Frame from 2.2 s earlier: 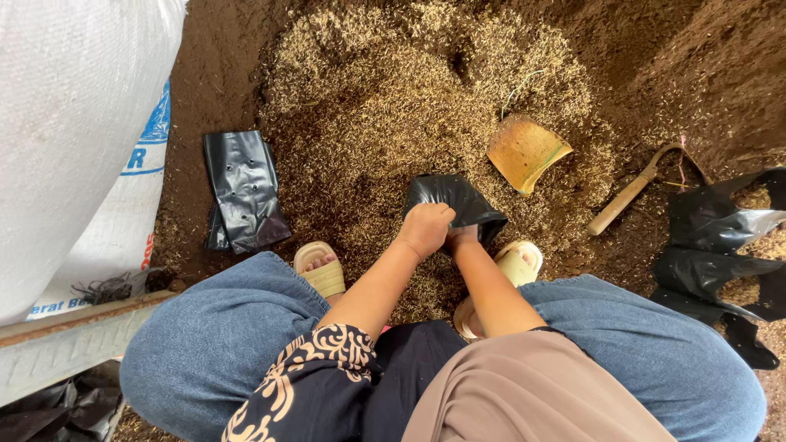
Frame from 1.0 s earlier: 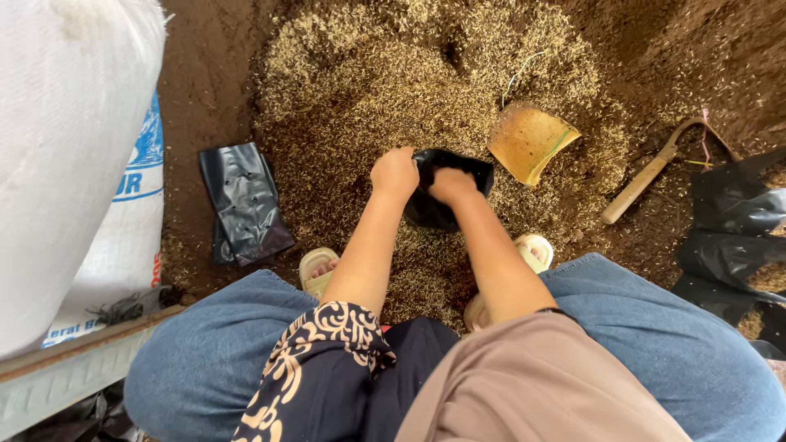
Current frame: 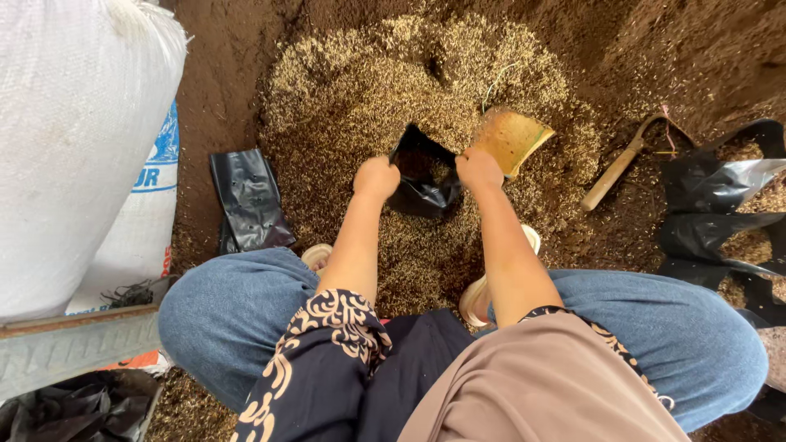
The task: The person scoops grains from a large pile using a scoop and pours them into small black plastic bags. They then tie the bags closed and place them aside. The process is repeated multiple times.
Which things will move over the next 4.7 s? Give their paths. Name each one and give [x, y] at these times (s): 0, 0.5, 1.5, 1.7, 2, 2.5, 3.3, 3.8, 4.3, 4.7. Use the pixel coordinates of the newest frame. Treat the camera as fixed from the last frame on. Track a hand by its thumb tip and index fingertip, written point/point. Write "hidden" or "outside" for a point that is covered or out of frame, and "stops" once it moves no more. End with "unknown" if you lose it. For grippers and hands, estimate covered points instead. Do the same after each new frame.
black plastic planting bag with soil mix: [424, 174] [420, 175] [421, 186] [421, 186] [421, 186] [414, 173] [447, 147] [651, 184] outside outside
left hand: [390, 165]/[385, 165] [387, 177]/[379, 180] [378, 208]/[367, 206] [369, 161]/[368, 159] [416, 145]/[415, 138] [384, 171]/[380, 174] [411, 139]/[404, 151] [527, 114]/[530, 110] [504, 144]/[508, 140] [495, 153]/[499, 150]
right hand: [458, 156]/[465, 156] [453, 168]/[459, 169] [456, 180]/[459, 185] [462, 149]/[462, 147] [432, 145]/[429, 135] [444, 173]/[452, 173] [428, 171]/[426, 172] [717, 185]/[730, 166] outside outside

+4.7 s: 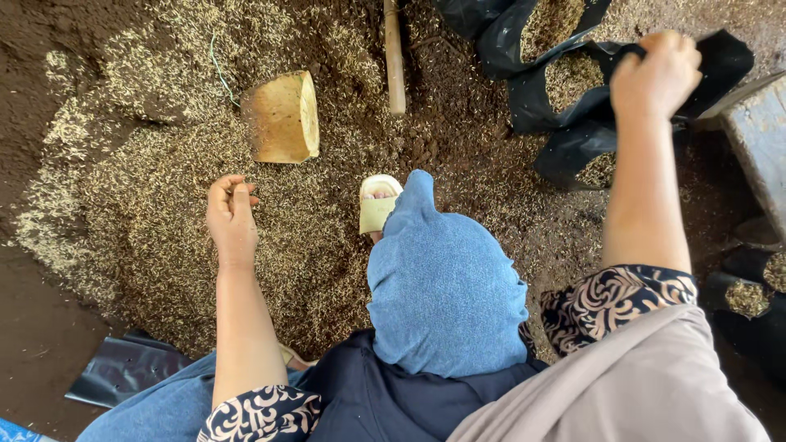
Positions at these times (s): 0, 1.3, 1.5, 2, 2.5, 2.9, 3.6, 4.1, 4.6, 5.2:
black plastic planting bag with soil mix: [712, 68] [685, 3] [684, 23] hidden hidden hidden hidden hidden hidden hidden
left hand: [241, 187]/[243, 178] [246, 186]/[248, 179] [233, 197]/[235, 190] [196, 260]/[195, 253] [265, 297]/[266, 298] [319, 310]/[325, 314] [203, 252]/[204, 250] [340, 312]/[342, 313] [254, 243]/[263, 240] [227, 298]/[216, 327]
right hand: [632, 64]/[643, 52] outside [644, 50]/[650, 52] outside [226, 167]/[245, 167] [348, 257]/[358, 257] [215, 216]/[220, 210] [379, 272]/[384, 281] [253, 237]/[256, 236] [311, 187]/[328, 176]

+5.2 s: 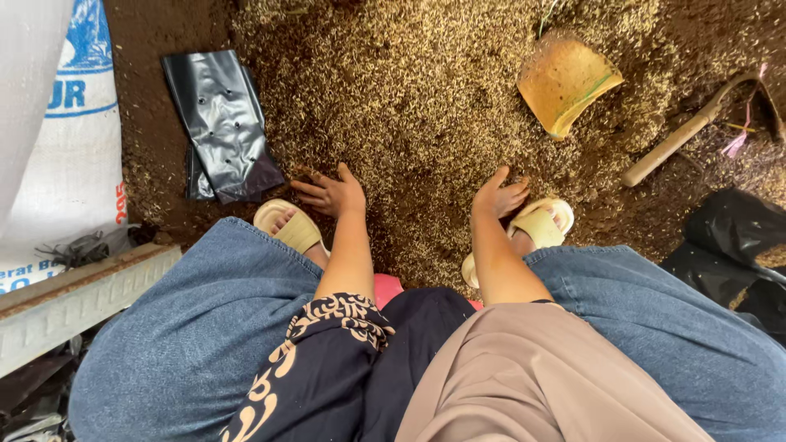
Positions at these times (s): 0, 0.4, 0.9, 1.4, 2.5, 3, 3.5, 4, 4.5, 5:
black plastic planting bag: [222, 123] [222, 123] [222, 123] [222, 123] [207, 47] [319, 21] [399, 52] [424, 65] [401, 57] [425, 56]
flat black plastic planting bag: hidden hidden hidden hidden [163, 76] [292, 61] [396, 85] [430, 89] [409, 78] [437, 61]
left hand: [341, 164]/[303, 173] [384, 100]/[367, 124] [313, 105]/[284, 119] [367, 69]/[342, 45] [210, 98]/[207, 98] [314, 93]/[287, 76] [386, 106]/[379, 109] [402, 101]/[396, 104] [371, 52]/[370, 57] [449, 56]/[443, 56]
right hand: [508, 167]/[520, 172] [460, 107]/[461, 109] [483, 93]/[505, 88] [392, 37]/[405, 1] [288, 71]/[289, 71] [328, 68]/[333, 77] [414, 80]/[416, 83] [454, 77]/[455, 79] [462, 107]/[444, 93] [457, 70]/[451, 70]

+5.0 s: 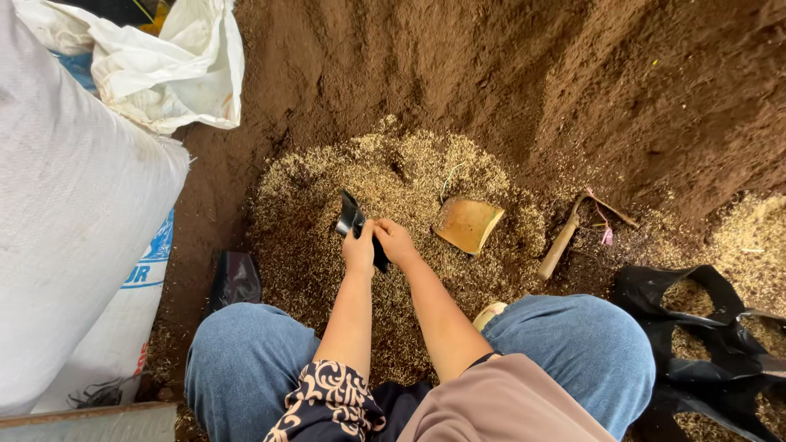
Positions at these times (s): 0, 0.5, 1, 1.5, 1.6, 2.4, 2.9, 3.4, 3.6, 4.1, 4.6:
black plastic planting bag: [359, 225] [378, 228] [435, 229] [383, 217] [360, 220] [374, 240] [361, 216] [363, 237] [364, 227] [402, 206] [365, 224]
flat black plastic planting bag: [351, 219] [362, 224] [323, 233] [230, 277] stops
left hand: [367, 219]/[368, 222] [349, 222]/[358, 221] [298, 230]/[298, 233] [274, 246]/[256, 247] [290, 238]/[296, 239] [362, 224]/[365, 226] [350, 219]/[351, 225] [342, 235]/[340, 234] [346, 232]/[342, 233] [341, 238]/[336, 238] [328, 241]/[325, 241]
right hand: [377, 227]/[375, 229] [370, 226]/[378, 225] [448, 217]/[455, 218] [389, 200]/[390, 199] [376, 202]/[374, 201] [369, 212]/[374, 221] [354, 228]/[361, 227] [370, 225]/[372, 227] [358, 235]/[365, 230] [409, 214]/[411, 210] [400, 216]/[405, 218]

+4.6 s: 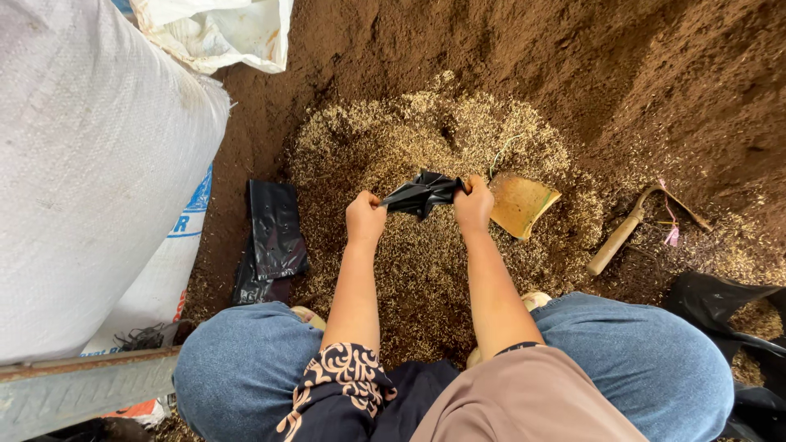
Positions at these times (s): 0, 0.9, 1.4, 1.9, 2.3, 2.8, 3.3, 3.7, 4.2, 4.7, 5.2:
black plastic planting bag: [421, 194] [414, 203] [414, 209] [420, 189] [415, 187] [418, 188] [418, 205] [418, 197] [428, 194] [427, 205] [427, 206]
thin light green string: [501, 150] [501, 150] [501, 150] [501, 150] [517, 142] [635, 231] stops
left hand: [381, 207]/[377, 206] [398, 203]/[393, 198] [386, 204]/[390, 185] [389, 185]/[390, 171] [386, 180]/[389, 172] [387, 183]/[388, 176] [393, 201]/[399, 185] [396, 209]/[401, 188] [436, 220]/[433, 211] [395, 202]/[392, 205] [392, 209]/[382, 193]
right hand: [460, 189]/[465, 193] [432, 208]/[438, 188] [447, 205]/[443, 189] [485, 170]/[496, 168] [493, 176]/[504, 165] [576, 185]/[581, 176] [405, 213]/[407, 210] [407, 224]/[410, 216] [456, 174]/[438, 176] [426, 187]/[420, 190] [436, 189]/[429, 187]

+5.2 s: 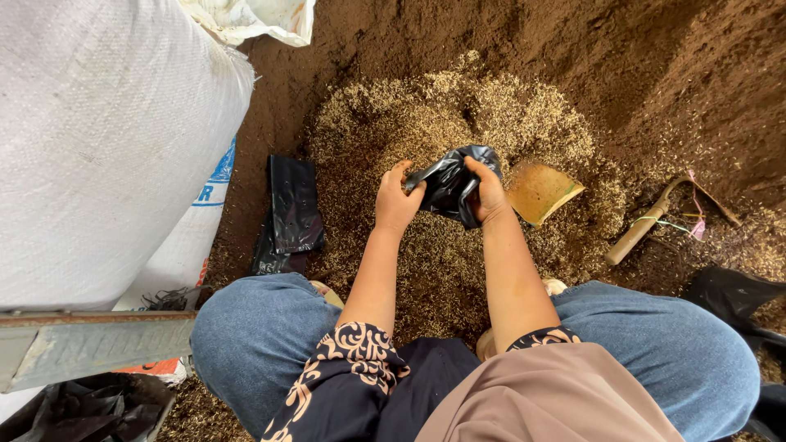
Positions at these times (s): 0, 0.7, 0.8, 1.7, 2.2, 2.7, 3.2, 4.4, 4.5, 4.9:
black plastic planting bag: [452, 184] [469, 169] [454, 166] [420, 180] [442, 188] [438, 192] [449, 192] [473, 189] [468, 178] [433, 166]
left hand: [418, 185]/[408, 169] [403, 185]/[396, 177] [399, 171]/[395, 170] [392, 176]/[389, 172] [398, 189]/[387, 161] [397, 176]/[393, 177] [393, 177]/[393, 176] [456, 203]/[438, 166] [448, 201]/[438, 175] [396, 171]/[394, 171]
right hand: [462, 168]/[455, 166] [450, 184]/[451, 176] [438, 195]/[439, 183] [440, 167]/[428, 173] [475, 158]/[456, 163] [464, 164]/[456, 168] [475, 171]/[454, 174] [450, 164]/[440, 165] [444, 171]/[437, 174] [455, 161]/[466, 123]

